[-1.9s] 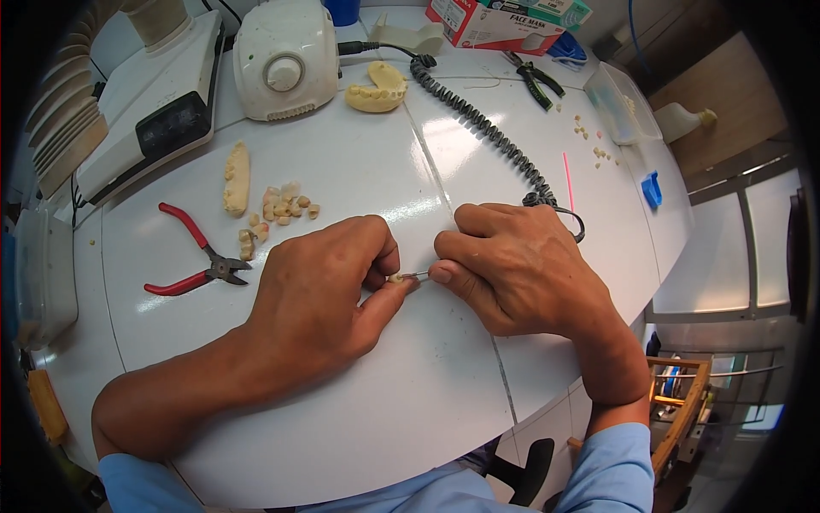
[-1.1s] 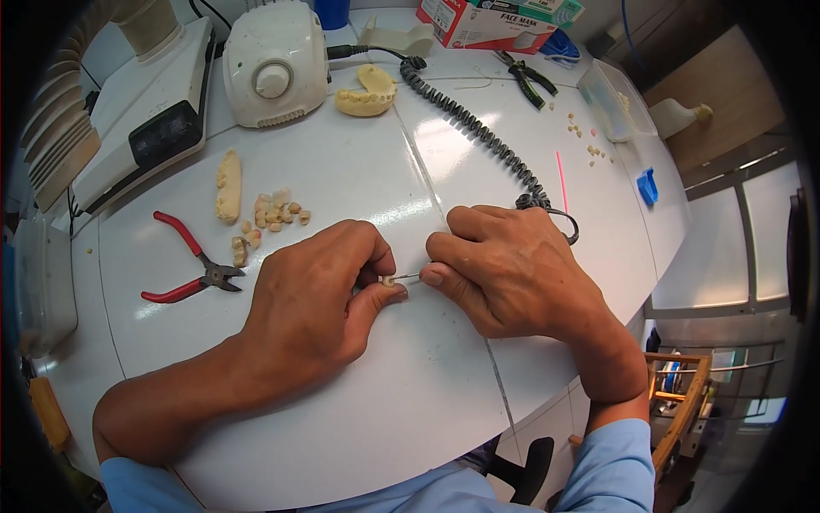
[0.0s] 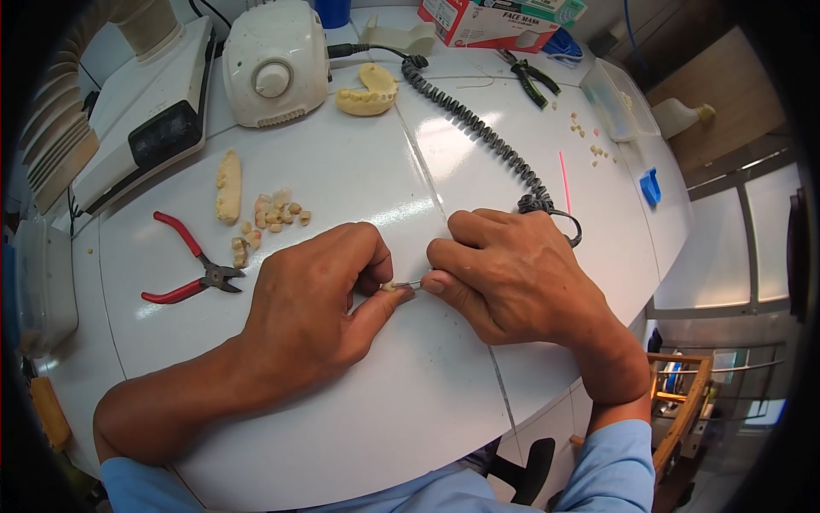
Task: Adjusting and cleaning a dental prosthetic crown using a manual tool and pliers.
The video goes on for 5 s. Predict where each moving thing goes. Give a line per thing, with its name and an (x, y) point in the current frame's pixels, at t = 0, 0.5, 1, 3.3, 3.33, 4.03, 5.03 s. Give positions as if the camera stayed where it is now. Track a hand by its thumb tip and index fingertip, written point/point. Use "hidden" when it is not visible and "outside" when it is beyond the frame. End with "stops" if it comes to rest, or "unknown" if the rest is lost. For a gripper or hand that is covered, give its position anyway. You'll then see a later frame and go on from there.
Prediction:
left hand: (405, 296)/(371, 279) (403, 295)/(371, 279) (398, 293)/(370, 279) (394, 292)/(386, 272) (394, 292)/(386, 273) (385, 285)/(388, 266) (392, 296)/(396, 273)

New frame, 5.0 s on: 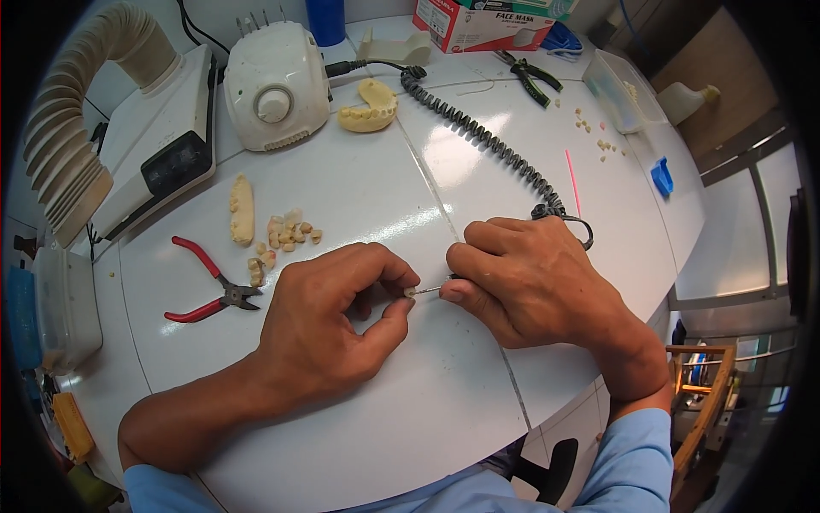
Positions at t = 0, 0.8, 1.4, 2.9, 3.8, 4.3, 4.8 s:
left hand: (403, 306)/(406, 284) (393, 293)/(400, 277) (394, 300)/(399, 279) (386, 289)/(391, 277) (409, 296)/(390, 280) stops

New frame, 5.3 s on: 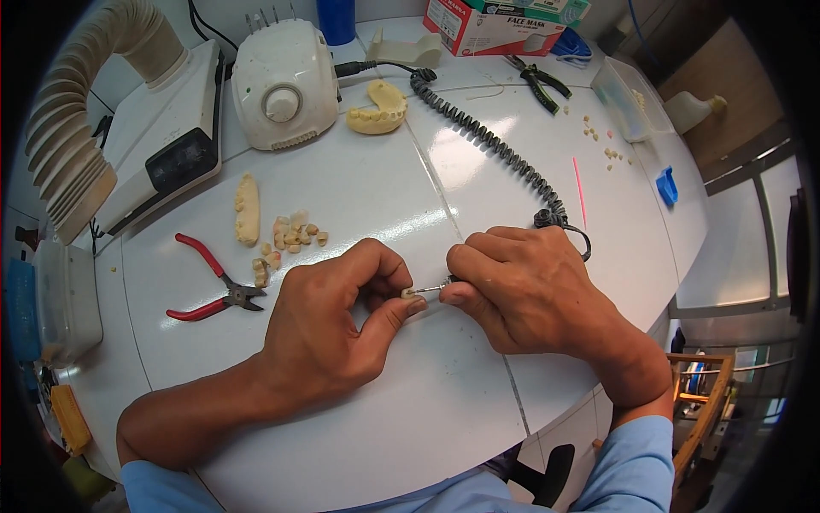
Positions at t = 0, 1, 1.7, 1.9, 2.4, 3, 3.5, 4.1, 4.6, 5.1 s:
black rotary dental handpiece with coiled cord: (442, 286) (442, 287) (442, 286) (442, 286) (442, 288) (440, 289) (441, 289) (496, 204) (513, 39) (407, 39)
left hand: (414, 302)/(395, 288) (413, 305)/(396, 288) (413, 305)/(393, 289) (412, 304)/(394, 287) (413, 302)/(396, 288) (412, 306)/(395, 290) (409, 307)/(395, 290) (405, 300)/(424, 282) (437, 338)/(463, 326) (441, 355)/(463, 341)
right hand: (441, 290)/(475, 281) (442, 291)/(476, 282) (443, 292)/(477, 283) (442, 291)/(476, 282) (442, 292)/(477, 283) (441, 295)/(476, 284) (442, 293)/(474, 283) (481, 211)/(501, 214) (503, 59)/(497, 28) (416, 50)/(398, 33)

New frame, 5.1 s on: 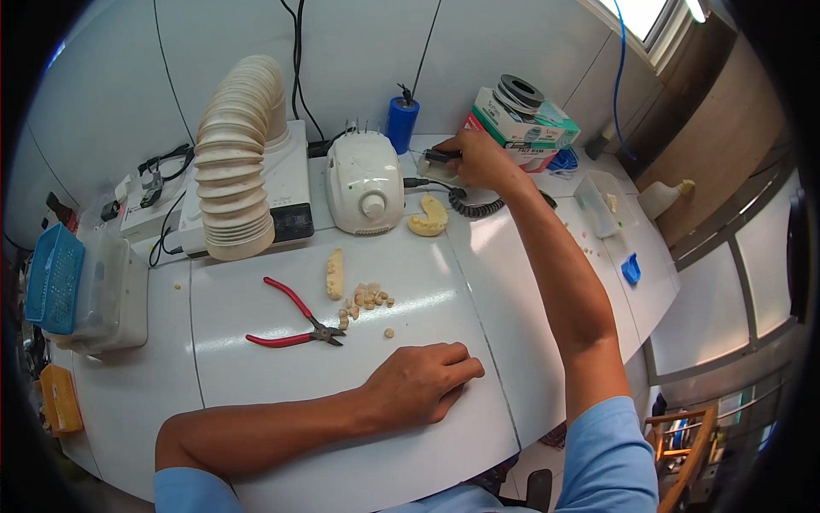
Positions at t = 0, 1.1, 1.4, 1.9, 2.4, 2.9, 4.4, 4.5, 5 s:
black rotary dental handpiece with coiled cord: (445, 155) (474, 166) stops
small clear plastic box: hidden hidden hidden hidden hidden hidden (484, 378) (473, 386) (443, 397)
left hand: (457, 387)/(473, 377) (455, 387)/(469, 380) (454, 383)/(464, 373) (453, 383)/(458, 372) (443, 364)/(450, 353) (434, 341)/(436, 333) (462, 416)/(458, 353) (461, 419)/(452, 359) (428, 424)/(447, 378)
right hand: (449, 165)/(438, 148) (363, 184)/(403, 197) (523, 205)/(524, 206) (576, 251)/(572, 245) (487, 260)/(483, 255) (647, 131)/(650, 119) (472, 404)/(512, 364) (458, 411)/(493, 371) (445, 416)/(454, 391)

